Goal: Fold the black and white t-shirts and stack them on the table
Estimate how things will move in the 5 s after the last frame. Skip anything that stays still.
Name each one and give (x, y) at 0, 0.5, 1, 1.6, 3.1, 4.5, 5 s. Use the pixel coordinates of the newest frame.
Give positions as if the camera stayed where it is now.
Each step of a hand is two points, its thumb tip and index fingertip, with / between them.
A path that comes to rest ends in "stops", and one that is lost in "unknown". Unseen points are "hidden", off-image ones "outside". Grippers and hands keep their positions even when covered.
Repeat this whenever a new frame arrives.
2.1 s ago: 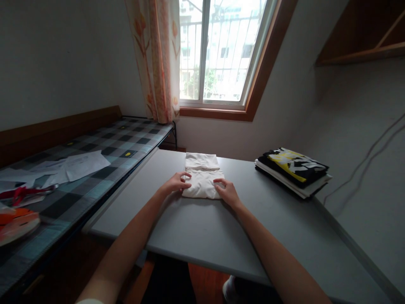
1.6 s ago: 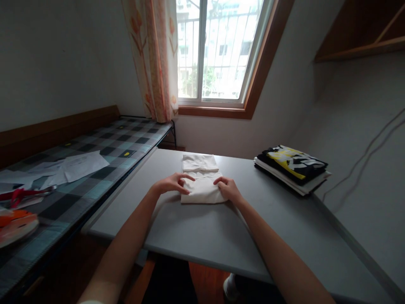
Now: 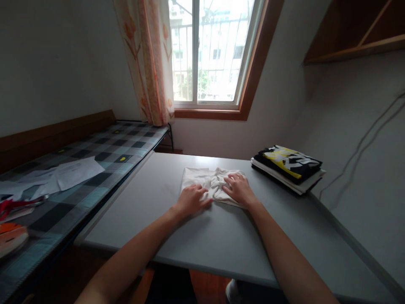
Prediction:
cream white t-shirt: (212, 185) (213, 185) (214, 185) (216, 185) (216, 185) (198, 185) (200, 180)
left hand: (210, 199)/(208, 194) (205, 191)/(202, 181) (209, 180)/(206, 173) (215, 180)/(209, 179) (224, 203)/(229, 191) (195, 175)/(193, 168) (183, 169)/(180, 169)
right hand: (221, 185)/(222, 179) (216, 195)/(218, 179) (219, 186)/(222, 178) (219, 186)/(222, 179) (243, 184)/(247, 190) (199, 200)/(200, 181) (219, 182)/(215, 182)

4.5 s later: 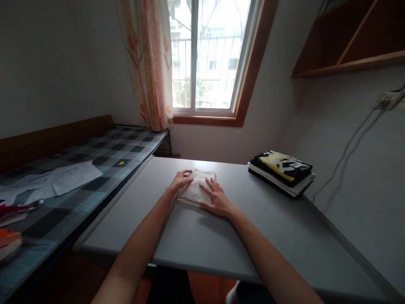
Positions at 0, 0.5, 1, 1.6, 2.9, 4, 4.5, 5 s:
cream white t-shirt: (198, 188) (200, 184) (201, 183) (204, 185) (212, 190) (224, 192) (257, 174) (283, 160)
left hand: (195, 179)/(192, 172) (183, 173)/(179, 173) (182, 176)/(179, 176) (187, 180)/(188, 177) (213, 199)/(214, 187) (219, 197)/(221, 196) (216, 198)/(220, 200) (217, 200)/(218, 204)
right hand: (199, 203)/(199, 184) (218, 185)/(215, 185) (205, 193)/(205, 193) (218, 189)/(219, 191) (223, 185)/(220, 185) (236, 192)/(232, 185) unknown

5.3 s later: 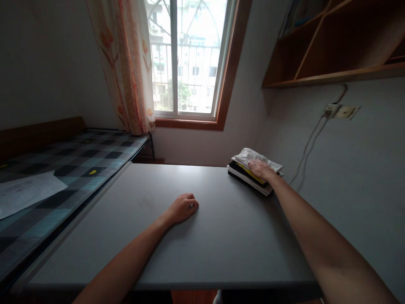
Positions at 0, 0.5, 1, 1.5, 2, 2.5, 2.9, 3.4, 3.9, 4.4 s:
cream white t-shirt: (256, 160) (258, 163) (258, 163) (258, 163) (258, 163) (258, 163) (258, 163) (257, 160) (208, 176) (195, 195)
left hand: (197, 205)/(199, 209) (184, 194)/(185, 190) (189, 200)/(185, 187) stops
right hand: (248, 161)/(250, 158) (212, 186)/(214, 191) (204, 194)/(207, 186) stops

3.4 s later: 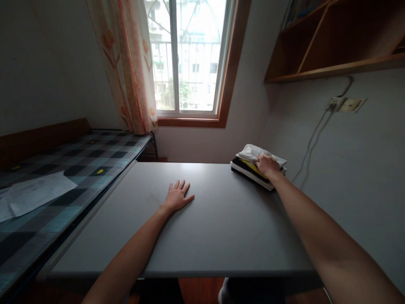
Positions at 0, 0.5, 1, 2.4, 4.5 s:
cream white t-shirt: (260, 156) (212, 173) (200, 190) (195, 190) (153, 179)
left hand: (194, 196)/(190, 184) (184, 180)/(185, 175) (195, 189)/(196, 190) (203, 204)/(206, 194) (135, 138)/(136, 141)
right hand: (253, 161)/(255, 159) (211, 171)/(216, 174) (216, 164)/(216, 167) (210, 161)/(209, 165) (227, 139)/(228, 140)

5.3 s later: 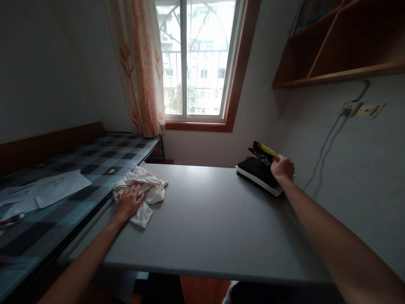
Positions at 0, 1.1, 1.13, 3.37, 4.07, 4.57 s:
cream white t-shirt: (142, 191) (143, 191) (143, 191) (144, 216) stops
black t-shirt with yellow and white print: (266, 154) (199, 207) (200, 206) (211, 214) (146, 182) (147, 183)
plain black t-shirt: (258, 170) (258, 170) (258, 170) (258, 170) (264, 168) (236, 171)
left hand: (144, 194)/(142, 185) (143, 195)/(142, 186) (143, 195)/(142, 186) (205, 188)/(204, 169) (155, 195)/(153, 177) (155, 196)/(152, 180)
right hand: (272, 158)/(272, 156) (215, 204)/(211, 200) (214, 205)/(210, 202) (219, 162)/(219, 168) (262, 179)/(266, 171) (236, 171)/(237, 173)

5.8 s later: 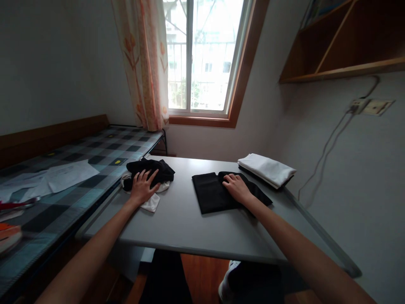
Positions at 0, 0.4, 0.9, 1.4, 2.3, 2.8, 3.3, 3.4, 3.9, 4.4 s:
black t-shirt with yellow and white print: (151, 172) (150, 182) stops
plain black t-shirt: (227, 192) (217, 192) (214, 194) (234, 181) (156, 159) (147, 165) stops
white t-shirt with small logo: (267, 169) (267, 169) (267, 169) (267, 169) (267, 169) (267, 166) (221, 181) (220, 188) (214, 197) (219, 203)
left hand: (159, 184)/(158, 171) (173, 184)/(175, 177) (197, 199)/(205, 185) (179, 178)/(182, 176) (138, 135)/(138, 134) (155, 187)/(152, 172) (156, 188)/(152, 173) (156, 189)/(152, 173) (172, 190)/(172, 178) (200, 217)/(202, 204)
right hand: (228, 187)/(223, 188) (220, 166)/(218, 170) (227, 165)/(224, 165) (279, 160)/(276, 162) (238, 164)/(238, 165) (267, 178)/(266, 174) (234, 194)/(236, 193) (225, 204)/(231, 199) (212, 190)/(216, 194) (260, 186)/(260, 186)

